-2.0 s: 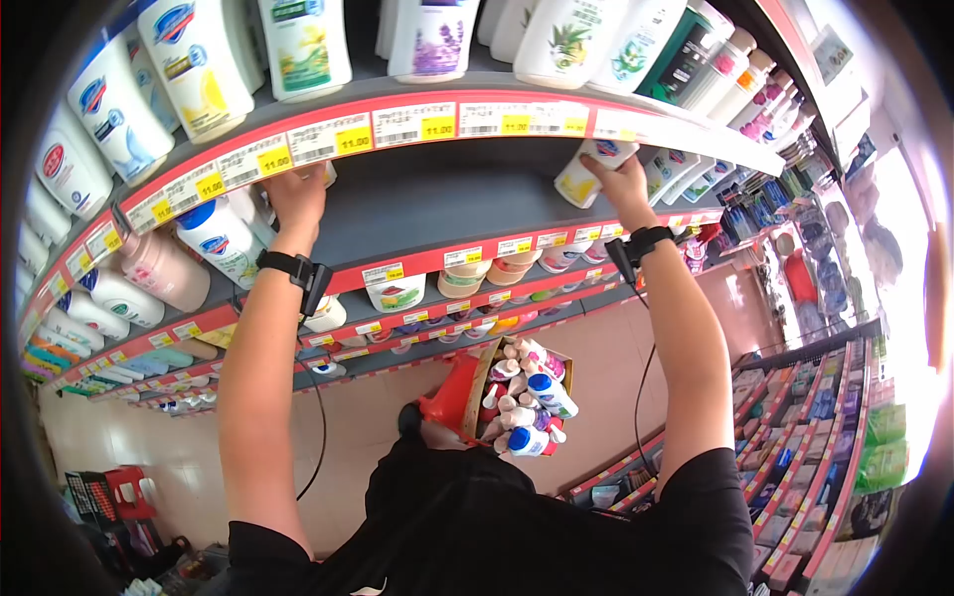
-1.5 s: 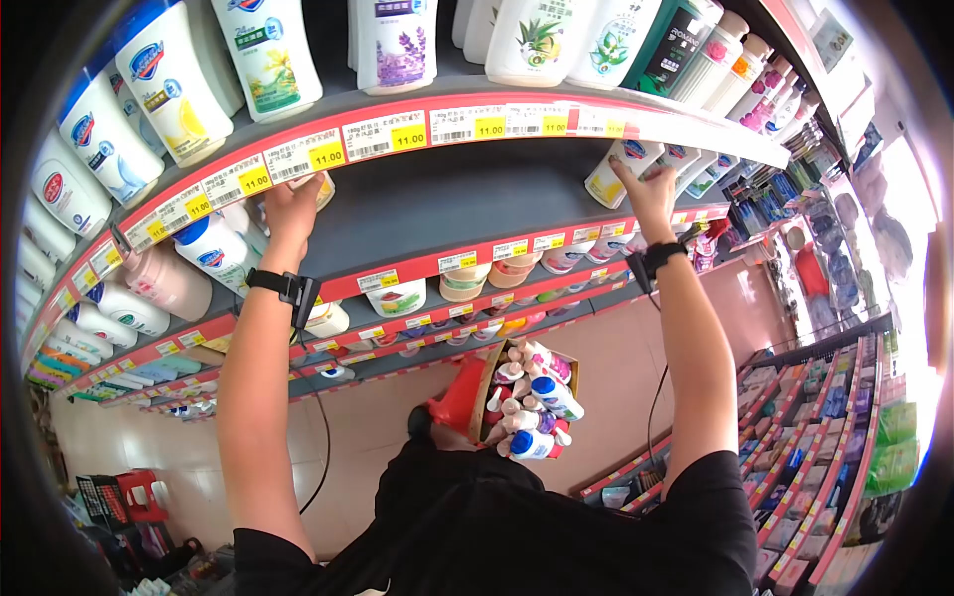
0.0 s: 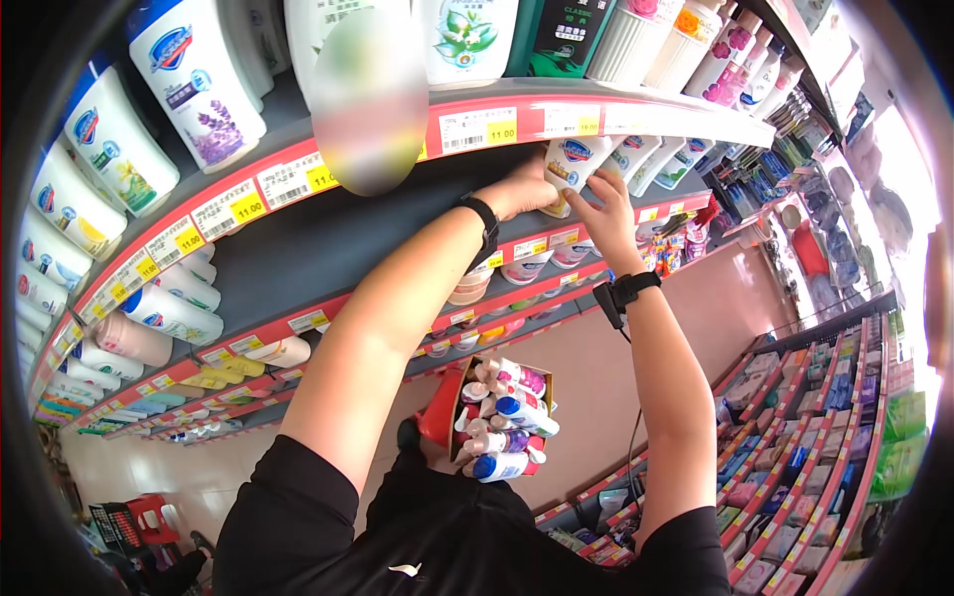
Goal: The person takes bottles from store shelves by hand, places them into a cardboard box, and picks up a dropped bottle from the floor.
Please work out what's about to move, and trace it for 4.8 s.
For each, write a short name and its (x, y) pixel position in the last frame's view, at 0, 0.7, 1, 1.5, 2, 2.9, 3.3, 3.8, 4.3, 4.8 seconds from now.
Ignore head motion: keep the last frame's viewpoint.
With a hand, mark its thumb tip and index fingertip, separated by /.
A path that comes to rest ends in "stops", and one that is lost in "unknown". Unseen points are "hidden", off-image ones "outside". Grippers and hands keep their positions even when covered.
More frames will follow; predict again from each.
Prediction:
white bottle with yellow-orange label: hidden hidden hidden hidden (215, 235) (358, 191) (437, 177) (545, 166) (541, 172) (541, 172)
left hand: (563, 196)/(571, 170) (572, 200)/(586, 178) (577, 196)/(582, 172) (507, 203)/(497, 158) (244, 228)/(213, 214) (285, 233)/(271, 206) (434, 225)/(417, 196) (536, 212)/(520, 184) (364, 296)/(351, 256) (178, 350)/(147, 334)
right hand: (565, 194)/(580, 174) (568, 194)/(577, 179) (573, 189)/(581, 177) (577, 205)/(594, 214) (303, 225)/(306, 207) (300, 217)/(302, 191) (412, 207)/(439, 181) (525, 205)/(548, 193) (408, 255)/(417, 252) (192, 332)/(188, 300)

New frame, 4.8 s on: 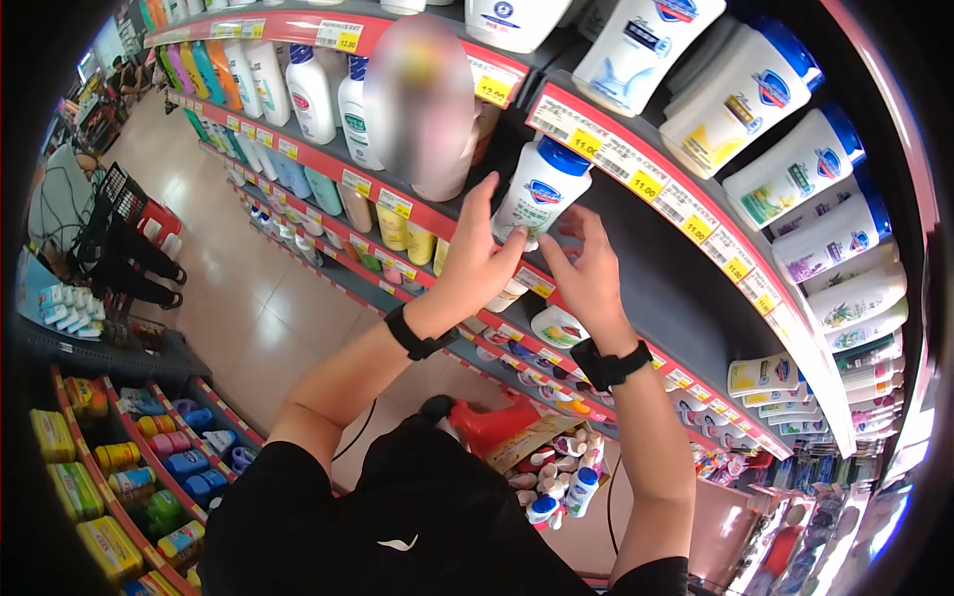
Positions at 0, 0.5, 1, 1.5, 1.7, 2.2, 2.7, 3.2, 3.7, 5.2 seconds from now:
blue-capped white bottle with pale green label: (540, 192) (571, 210) (583, 216) (607, 236) (669, 281) (754, 357) (764, 369) stops
bunch of white bottles with aloe labels: (538, 180) (538, 180) (538, 180) (538, 180) (538, 180) (538, 180) (538, 180) (538, 180) (551, 182) (708, 330)
left hand: (518, 232)/(499, 180) (546, 245)/(536, 203) (553, 252)/(547, 207) (580, 271)/(574, 227) (640, 306)/(643, 268) (724, 375)/(727, 349) (729, 381)/(733, 357) (606, 246)/(607, 212) (519, 116)/(531, 119) (717, 277)/(724, 292)
right hand: (547, 238)/(567, 214) (567, 240)/(584, 218) (577, 246)/(592, 223) (593, 264)/(613, 245) (651, 304)/(670, 295) (731, 372)/(747, 371) (739, 380)/(750, 391) (646, 279)/(662, 266) (577, 171)/(575, 155) (749, 312)/(737, 294)

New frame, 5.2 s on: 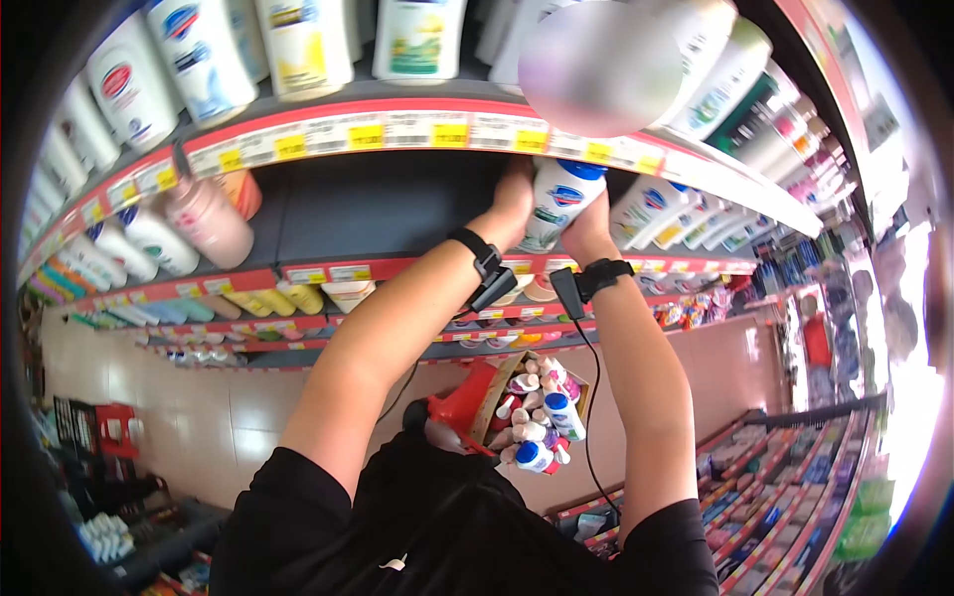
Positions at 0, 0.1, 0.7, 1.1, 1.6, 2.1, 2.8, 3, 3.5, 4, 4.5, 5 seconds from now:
bunch of white bottles with aloe labels: (559, 204) (566, 204) (560, 197) (573, 191) (603, 191) (614, 187) (625, 207) stops
left hand: (524, 151)/(549, 159) (536, 151)/(563, 162) (563, 243)/(557, 176) (585, 241)/(567, 173) (612, 233)/(588, 168) (620, 225)/(593, 171) (622, 230)/(602, 173) (584, 328)/(582, 287) (423, 475)/(416, 463) (411, 487)/(407, 485) (507, 512)/(502, 514) (548, 521)/(545, 523)
right hand: (586, 160)/(561, 152) (595, 164)/(571, 155) (617, 241)/(661, 236) (620, 240)/(660, 233) (628, 234)/(658, 236) (627, 229)/(651, 233) (658, 394)/(660, 390) (606, 468)/(606, 468) (557, 525)/(554, 528) (587, 505)/(586, 504) (631, 474)/(626, 476) (620, 449)/(616, 452)

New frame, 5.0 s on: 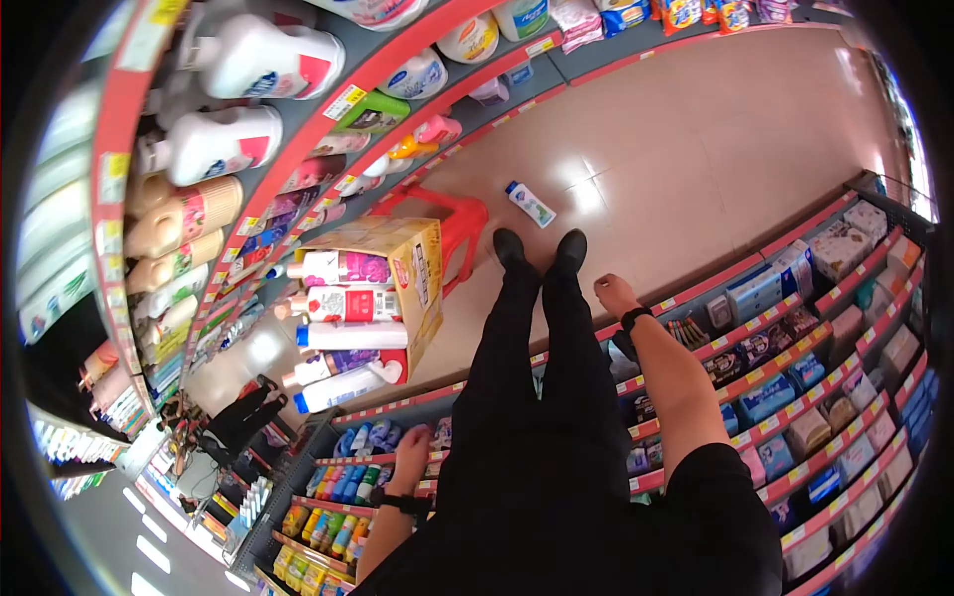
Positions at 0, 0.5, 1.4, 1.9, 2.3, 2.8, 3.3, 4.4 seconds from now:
blue-capped white bottle with mint leaf label: (531, 204) (531, 204) (533, 209) (535, 265) (452, 454) (440, 527) (434, 515) (276, 483)
left hand: (426, 437)/(431, 435) (437, 467)/(438, 471) (452, 483)/(453, 487) (421, 423)/(422, 421) (413, 561)/(387, 489) outside/(400, 572) (419, 591)/(408, 544) (260, 505)/(262, 490)
right hand: (595, 283)/(595, 285) (531, 227)/(534, 230) (524, 226)/(523, 222) (536, 326)/(555, 242) (482, 531)/(477, 448) (481, 584)/(458, 521) (478, 572)/(451, 506) (298, 520)/(274, 484)

